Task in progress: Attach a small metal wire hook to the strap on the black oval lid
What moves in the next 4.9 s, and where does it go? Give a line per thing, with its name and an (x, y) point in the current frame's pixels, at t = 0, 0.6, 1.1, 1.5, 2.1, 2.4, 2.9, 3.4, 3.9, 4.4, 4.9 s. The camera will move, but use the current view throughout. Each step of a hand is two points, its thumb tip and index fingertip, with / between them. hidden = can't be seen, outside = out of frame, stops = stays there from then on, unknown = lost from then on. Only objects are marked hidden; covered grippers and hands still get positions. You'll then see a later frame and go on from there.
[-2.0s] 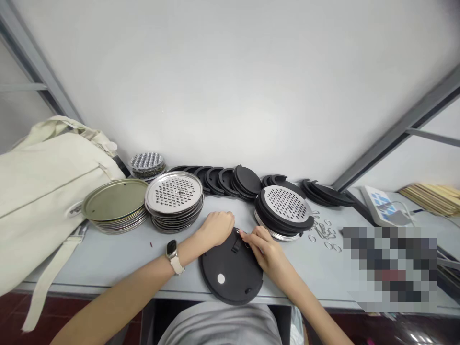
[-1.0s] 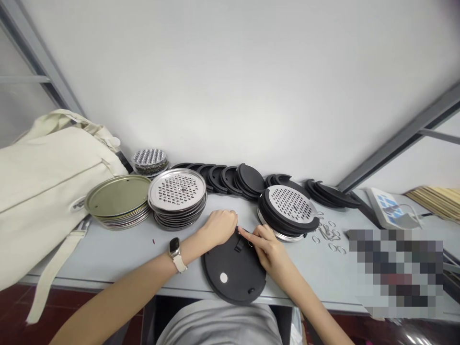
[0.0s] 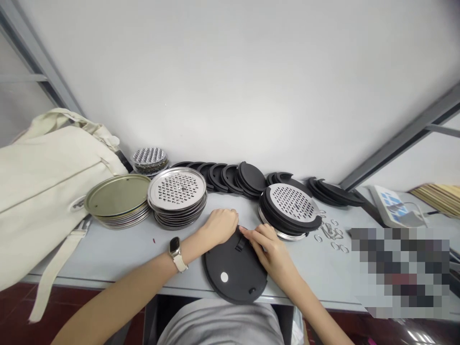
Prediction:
black oval lid with strap: (236, 267) (235, 267) (235, 265) (236, 265) (236, 265) (235, 264) (235, 265) (235, 266) (233, 257) stops
small metal wire hook: (239, 227) (239, 228) (239, 227) (239, 227) (240, 228) (239, 227) (241, 228) (244, 234) (253, 232) (252, 233) (259, 236)
left hand: (235, 220)/(233, 223) (235, 220)/(232, 223) (231, 221)/(231, 222) (231, 221)/(230, 222) (229, 218)/(230, 213) (228, 219)/(229, 213) (228, 220)/(229, 213) (226, 219)/(228, 213) (224, 214)/(226, 214) (227, 213)/(227, 215) (229, 213)/(227, 216)
right hand: (250, 236)/(239, 232) (248, 235)/(244, 241) (248, 233)/(244, 243) (247, 232)/(242, 241) (248, 232)/(245, 242) (250, 235)/(240, 235) (251, 238)/(241, 236) (256, 238)/(248, 241) (261, 234)/(251, 230) (260, 238)/(254, 223) (263, 236)/(261, 238)

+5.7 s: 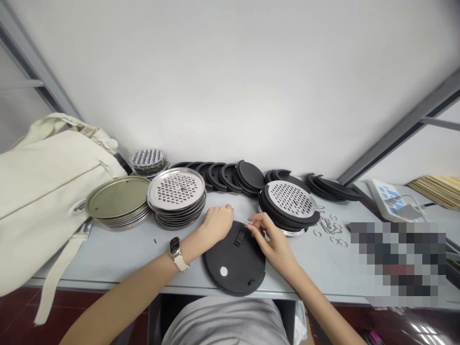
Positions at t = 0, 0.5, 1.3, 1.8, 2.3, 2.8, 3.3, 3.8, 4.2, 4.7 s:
small metal wire hook: (249, 223) (240, 227) (242, 227) (242, 229) (241, 227) stops
left hand: (229, 214)/(227, 215) (229, 214)/(228, 215) (229, 214)/(228, 215) (229, 215)/(228, 216) (229, 216)/(229, 217) (232, 220)/(236, 222) stops
right hand: (251, 227)/(249, 223) (247, 227)/(243, 230) (249, 232)/(239, 226) (245, 234)/(239, 229) (245, 233)/(243, 238) (246, 233)/(246, 237) (247, 234)/(239, 227) (247, 234)/(237, 227) (247, 234)/(240, 234) (247, 234)/(247, 242)

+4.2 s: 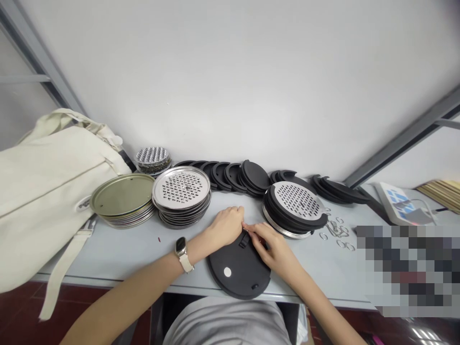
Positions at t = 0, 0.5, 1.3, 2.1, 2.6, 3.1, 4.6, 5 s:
small metal wire hook: (244, 227) (244, 226) (256, 227) (249, 227) (252, 231) hidden hidden hidden
left hand: (239, 220)/(241, 220) (239, 220)/(241, 220) (258, 221)/(252, 226) (245, 224)/(247, 231) (246, 228)/(245, 233) (246, 224)/(251, 230) (244, 219)/(246, 219) (244, 217)/(243, 223)
right hand: (252, 235)/(245, 235) (252, 235)/(253, 243) (257, 232)/(253, 233) (256, 231)/(253, 228) (250, 233)/(250, 230) (253, 226)/(245, 223) (244, 207)/(245, 215) (248, 202)/(243, 210)

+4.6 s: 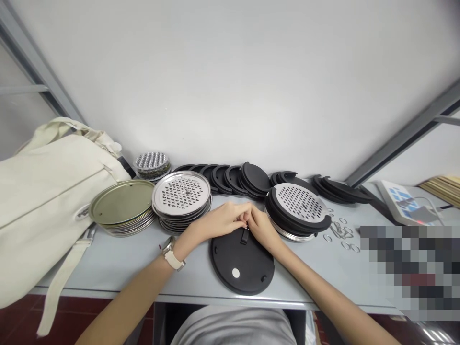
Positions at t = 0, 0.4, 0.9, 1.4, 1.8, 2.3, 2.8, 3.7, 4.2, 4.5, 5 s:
left hand: (246, 223)/(248, 224) (246, 222)/(245, 227) (245, 222)/(249, 221) (244, 223)/(246, 223) (244, 223)/(241, 227) (244, 224)/(239, 228) (245, 221)/(241, 227) (249, 224)/(246, 229) (248, 227)/(246, 229) (249, 225)/(249, 230) (249, 224)/(249, 229)
right hand: (245, 210)/(247, 219) (249, 206)/(245, 213) (244, 192)/(235, 203) (239, 197)/(236, 206) (240, 197)/(236, 206) (241, 199)/(235, 207) (244, 200)/(236, 207) (245, 197)/(241, 204) (262, 247)/(253, 227) (262, 253)/(257, 225) (261, 251)/(255, 226)

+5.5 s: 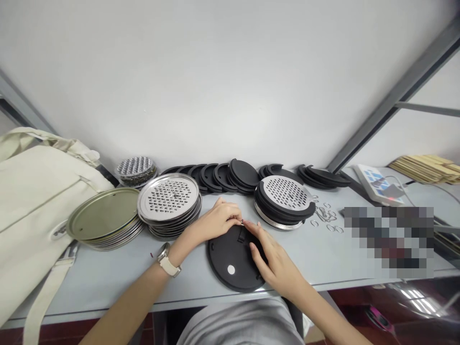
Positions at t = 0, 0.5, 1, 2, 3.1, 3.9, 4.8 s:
right hand: (252, 247)/(245, 223) (252, 247)/(246, 223) (253, 249)/(250, 221) (255, 248)/(253, 219) (256, 246)/(256, 217) (261, 242)/(253, 221) (262, 240)/(252, 225)

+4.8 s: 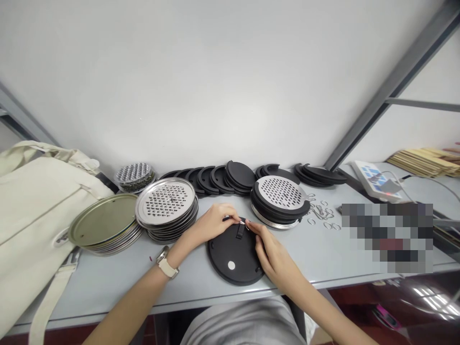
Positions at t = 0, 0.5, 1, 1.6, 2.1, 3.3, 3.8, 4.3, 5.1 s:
right hand: (257, 240)/(247, 226) (256, 241)/(246, 225) (255, 240)/(246, 227) (254, 241)/(243, 223) (253, 241)/(246, 224) (256, 235)/(252, 226) (257, 235)/(250, 232) (257, 234)/(250, 234) (259, 233)/(256, 234)

